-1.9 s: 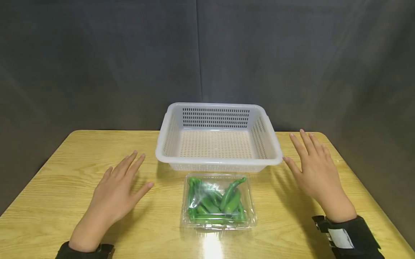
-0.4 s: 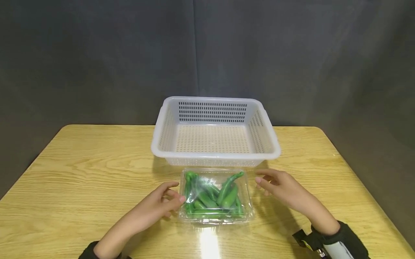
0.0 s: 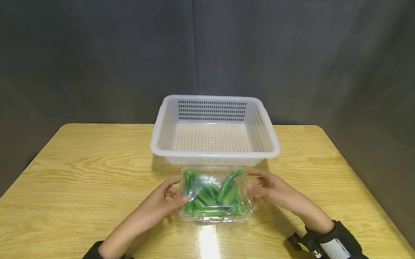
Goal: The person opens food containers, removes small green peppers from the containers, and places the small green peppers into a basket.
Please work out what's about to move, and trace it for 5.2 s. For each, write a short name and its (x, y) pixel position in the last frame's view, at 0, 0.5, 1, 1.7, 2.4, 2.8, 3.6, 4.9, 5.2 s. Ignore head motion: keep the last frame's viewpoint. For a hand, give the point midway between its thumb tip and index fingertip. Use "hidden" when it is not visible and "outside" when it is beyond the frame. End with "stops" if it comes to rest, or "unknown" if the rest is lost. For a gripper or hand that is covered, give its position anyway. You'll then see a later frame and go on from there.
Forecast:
clear plastic clamshell container of green peppers: (215, 194) (215, 190) (215, 190) (213, 189) stops
left hand: (187, 183) (187, 178) (190, 184) (191, 201) (192, 198) (191, 197) (191, 189) (191, 192) (191, 193)

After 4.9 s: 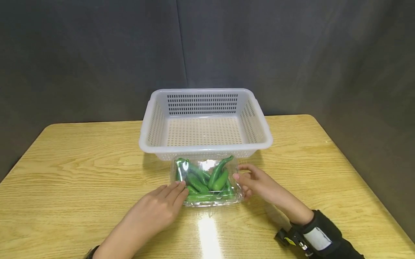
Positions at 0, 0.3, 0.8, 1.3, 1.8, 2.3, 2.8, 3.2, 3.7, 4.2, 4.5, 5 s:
left hand: (185, 189) (185, 190) (185, 189) (183, 186) (190, 193) (195, 192) (198, 192) (205, 190) (210, 190) (216, 189) (221, 189) (228, 187)

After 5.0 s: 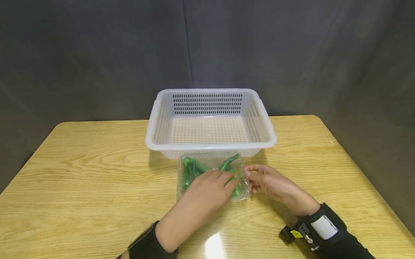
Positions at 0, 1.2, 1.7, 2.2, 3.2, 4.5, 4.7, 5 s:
left hand: (232, 185) (241, 183) (244, 183) stops

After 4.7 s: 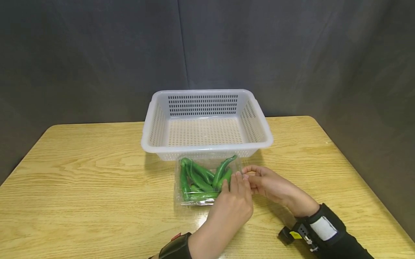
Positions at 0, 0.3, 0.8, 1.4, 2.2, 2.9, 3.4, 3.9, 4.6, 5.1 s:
clear plastic clamshell container of green peppers: (210, 180) (210, 180) (211, 179) (211, 180) (213, 183) (214, 190) (215, 192) (214, 197) (211, 202) (212, 201)
left hand: (243, 183) (244, 183) (242, 181) (233, 170) (213, 172) (206, 163) (205, 164) (204, 166) (190, 167) (182, 172)

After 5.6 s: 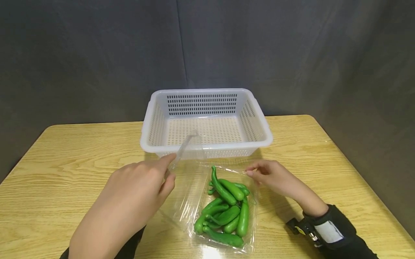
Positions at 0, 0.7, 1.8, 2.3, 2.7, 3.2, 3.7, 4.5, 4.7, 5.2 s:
clear plastic clamshell container of green peppers: (209, 203) (208, 203) (201, 201) (199, 199) (199, 198) (197, 195) stops
left hand: (174, 166) (175, 168) (148, 181) (144, 188) (139, 194) (141, 191) (142, 192) (145, 192) (147, 192) (149, 189)
right hand: (245, 171) (257, 190) (249, 177) (248, 174) (247, 173) (246, 172) (246, 168) (244, 168) (244, 167) (243, 164)

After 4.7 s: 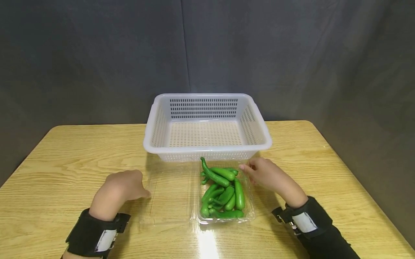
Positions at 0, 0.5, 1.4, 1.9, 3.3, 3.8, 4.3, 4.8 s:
left hand: (149, 191) (151, 188) (185, 176) (193, 198) (189, 216) (187, 219) stops
right hand: (242, 169) (242, 166) (242, 165) (235, 164) (224, 192) (225, 198) (224, 199) (222, 202)

